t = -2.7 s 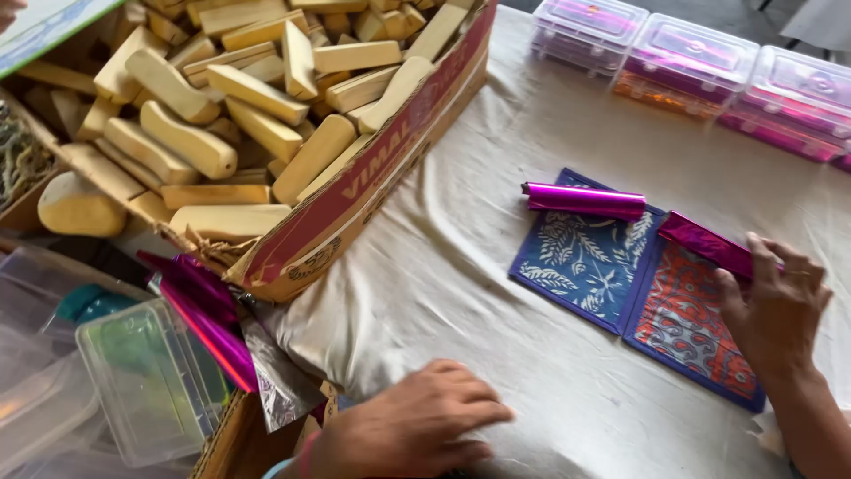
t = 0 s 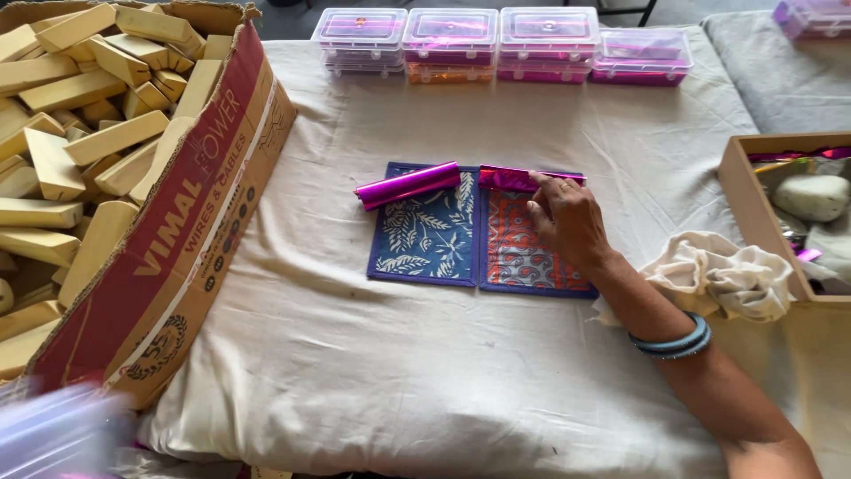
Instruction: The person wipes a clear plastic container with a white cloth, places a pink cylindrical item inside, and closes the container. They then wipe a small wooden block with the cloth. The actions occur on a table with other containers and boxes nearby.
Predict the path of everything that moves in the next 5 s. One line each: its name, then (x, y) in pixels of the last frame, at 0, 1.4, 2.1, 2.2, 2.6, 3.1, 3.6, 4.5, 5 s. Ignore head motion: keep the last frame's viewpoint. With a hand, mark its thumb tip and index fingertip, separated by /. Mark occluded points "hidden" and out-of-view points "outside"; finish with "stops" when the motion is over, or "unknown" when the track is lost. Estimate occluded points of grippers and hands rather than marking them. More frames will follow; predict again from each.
clear plastic container with hinged lid: (56, 434) (460, 251) (462, 246) (462, 246) (478, 252) (477, 262) (500, 263) (489, 244) (514, 246)
white cloth: (715, 277) (487, 280) (500, 276) (492, 265) (480, 237) (501, 263) (545, 229) (559, 247) (568, 260)
left hand: (119, 363)/(108, 320) (436, 222)/(431, 196) (434, 220)/(427, 190) (435, 220)/(430, 192) (438, 219)/(436, 194) (448, 213)/(435, 202) (477, 190)/(500, 203) (443, 184)/(469, 192) (496, 216)/(484, 190)
right hand: (531, 205)/(533, 174) (508, 271)/(486, 247) (484, 281)/(468, 260) (478, 266)/(464, 246) (493, 233)/(489, 210) (514, 267)/(515, 233) (568, 231)/(563, 204) (587, 248)/(574, 232) (561, 257)/(556, 253)

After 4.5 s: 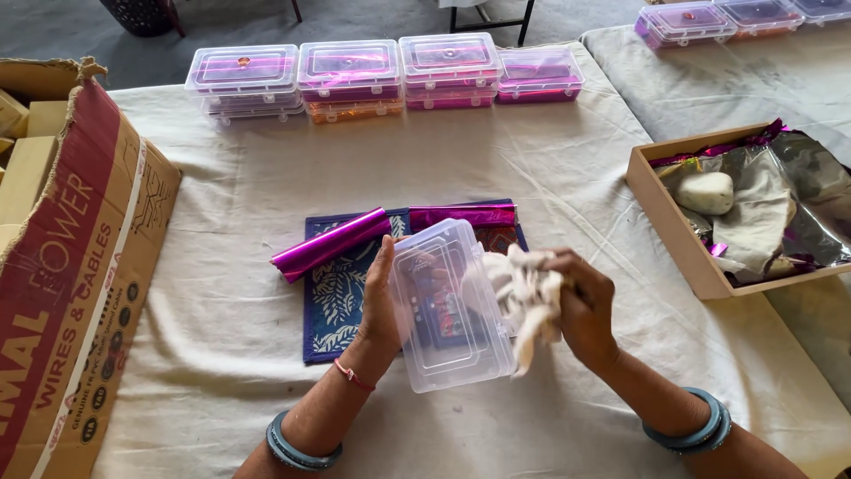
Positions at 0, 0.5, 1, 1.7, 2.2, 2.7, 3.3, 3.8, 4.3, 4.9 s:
clear plastic container with hinged lid: (449, 306) (478, 309) (500, 347) (476, 326) (463, 321) (482, 362) (475, 335) (443, 298) (459, 314) (445, 316)
white cloth: (523, 295) (531, 305) (529, 325) (513, 293) (510, 322) (526, 304) (518, 291) (494, 337) (514, 315) (503, 328)
left hand: (386, 238)/(415, 241) (451, 270)/(432, 237) (499, 311)/(482, 257) (455, 279)/(501, 281) (447, 279)/(499, 279) (485, 307)/(518, 300) (452, 278)/(498, 276) (410, 258)/(476, 258) (420, 265)/(473, 256) (416, 264)/(475, 253)
right hand: (549, 291)/(534, 275) (523, 301)/(516, 294) (523, 312)/(527, 264) (507, 295)/(509, 249) (477, 370)/(467, 333) (536, 296)/(533, 265) (512, 289)/(511, 247) (469, 412)/(451, 382) (498, 302)/(503, 270) (492, 326)/(496, 281)

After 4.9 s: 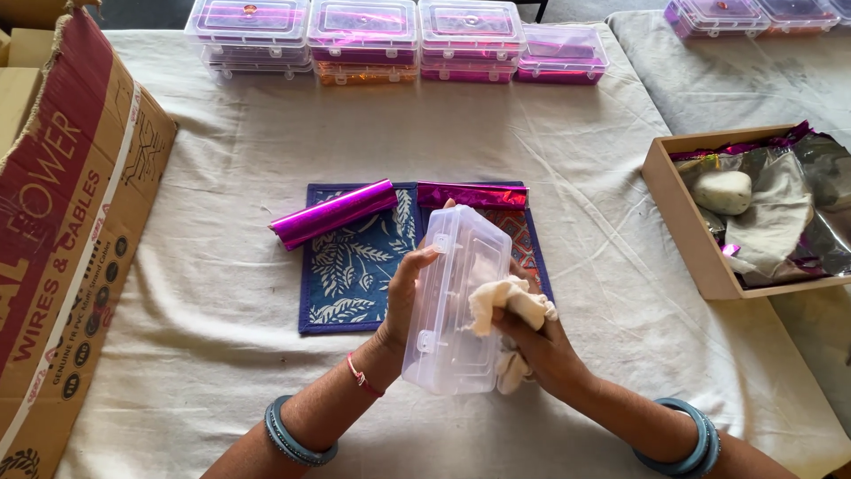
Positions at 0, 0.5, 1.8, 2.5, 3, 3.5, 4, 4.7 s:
clear plastic container with hinged lid: (459, 302) (474, 308) (476, 331) (474, 319) (470, 313) (469, 289) (471, 252) (464, 293)
white cloth: (511, 317) (526, 318) (545, 307) (535, 286) (535, 276) (535, 300) stops
left hand: (433, 246)/(493, 238) (473, 258)/(493, 229) (487, 284)/(504, 238) (459, 260)/(504, 267) (454, 275)/(446, 209) (459, 265)/(414, 200) (416, 248)/(393, 196) (441, 225)/(457, 244)
right hand: (502, 315)/(508, 269) (524, 295)/(518, 270) (532, 290)/(526, 250) (516, 274)/(517, 251) (548, 251)/(584, 196) (481, 364)/(505, 315) (557, 262)/(557, 252) (578, 245)/(555, 229)

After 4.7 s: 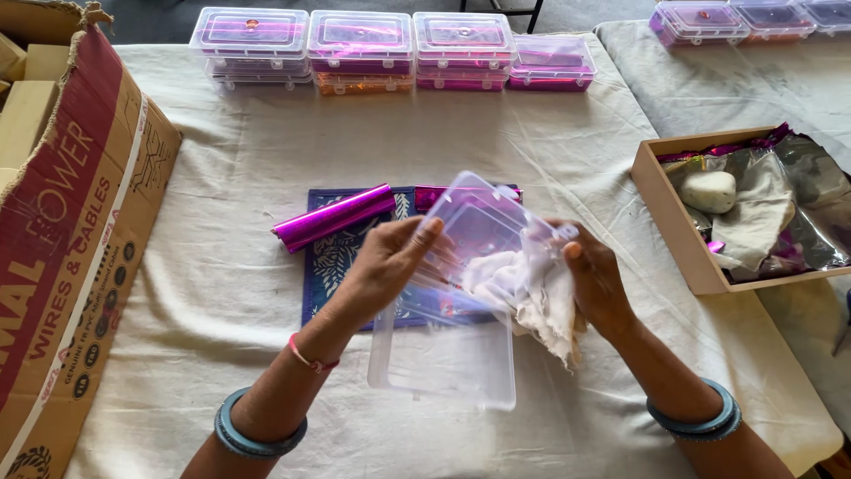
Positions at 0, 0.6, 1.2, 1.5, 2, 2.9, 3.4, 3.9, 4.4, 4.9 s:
clear plastic container with hinged lid: (459, 293) (414, 219) (471, 240) (479, 238) (474, 228) (463, 228) (470, 229) stops
white cloth: (532, 293) (535, 295) (444, 308) (441, 301) (454, 303) (451, 304) (442, 353) (451, 316) (449, 321) (463, 293)
left hand: (434, 227)/(450, 245) (342, 181)/(374, 187) (419, 240)/(429, 235) (426, 245)/(436, 237) (436, 258)/(438, 242) (426, 258)/(434, 243) (429, 263)/(431, 237) (440, 277)/(439, 241) (438, 276)/(439, 240) (436, 267)/(435, 236)
right hand: (567, 243)/(545, 228) (529, 305)/(513, 280) (438, 306)/(430, 286) (447, 297)/(444, 281) (459, 282)/(465, 264) (443, 282)/(437, 256) (430, 330)/(424, 312) (455, 289)/(450, 278) (450, 301)/(446, 277) (476, 257)/(478, 232)

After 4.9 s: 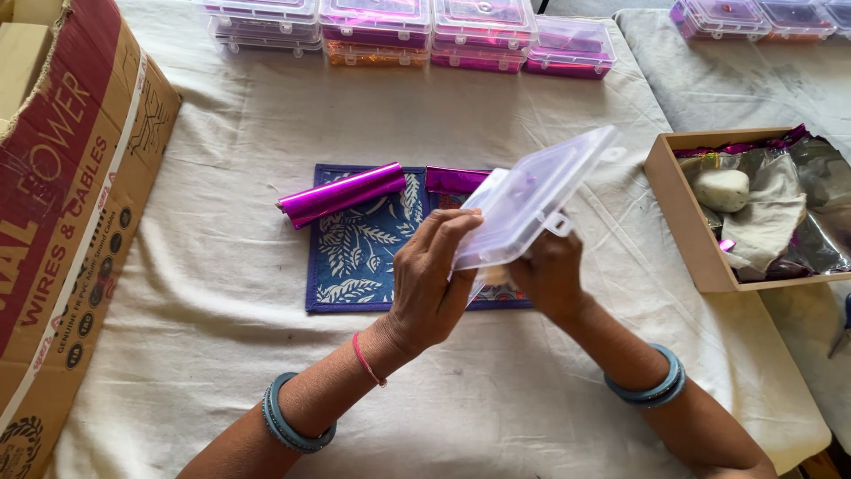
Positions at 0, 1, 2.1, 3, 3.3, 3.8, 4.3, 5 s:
clear plastic container with hinged lid: (521, 210) (523, 210) (535, 222) (546, 240) (539, 230) stops
white cloth: (496, 277) (488, 283) (464, 343) (484, 328) (484, 320) (484, 353) (477, 341) (474, 347)
left hand: (477, 248)/(478, 215) (478, 254)/(479, 219) (480, 271)/(485, 223) (492, 287)/(498, 236) (489, 275)/(492, 228) (480, 282)/(492, 231) (488, 288)/(493, 235) (481, 284)/(492, 233)
right hand: (504, 241)/(509, 216) (488, 251)/(491, 236) (457, 314)/(446, 291) (471, 299)/(465, 259) (472, 288)/(470, 244) (466, 316)/(457, 294) (462, 311)/(452, 286) (464, 308)/(455, 279)

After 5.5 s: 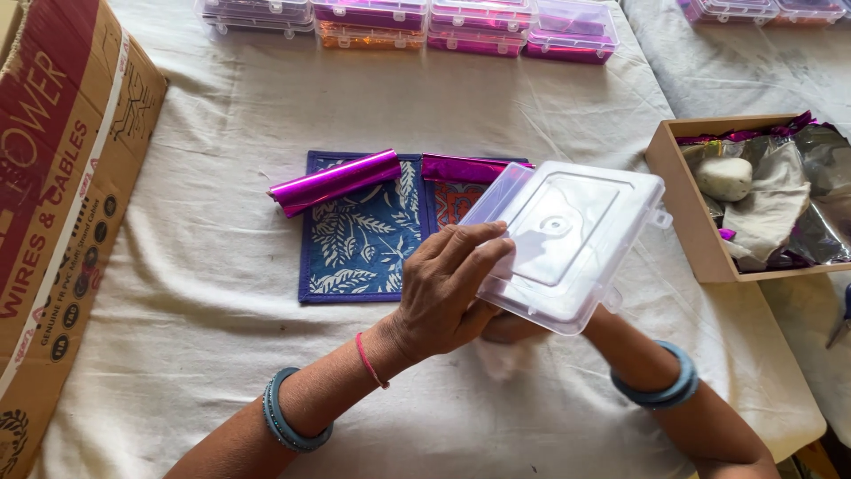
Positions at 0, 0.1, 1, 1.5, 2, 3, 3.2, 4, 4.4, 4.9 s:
clear plastic container with hinged lid: (558, 242) (556, 242) (548, 232) (559, 244) (557, 237) (559, 236) (554, 227) (554, 226) (497, 210) (491, 222)
white cloth: (503, 354) (540, 357) (490, 321) (511, 361) (521, 353) (530, 344) (541, 327) (475, 347) (609, 307) (623, 308)
left hand: (505, 287)/(504, 238) (510, 287)/(504, 238) (502, 283)/(501, 231) (501, 291)/(505, 240) (512, 288)/(502, 234) (506, 280)/(504, 232) (498, 271)/(500, 226) (488, 273)/(499, 221) (463, 219)/(465, 190) (421, 178)/(449, 184)
right hand: (485, 299)/(473, 264) (500, 294)/(489, 257) (480, 291)/(470, 251) (478, 309)/(455, 282) (507, 334)/(485, 301) (533, 307)/(508, 278) (524, 309)/(503, 283) (467, 307)/(460, 288) (571, 285)/(560, 276) (571, 268)/(570, 237)

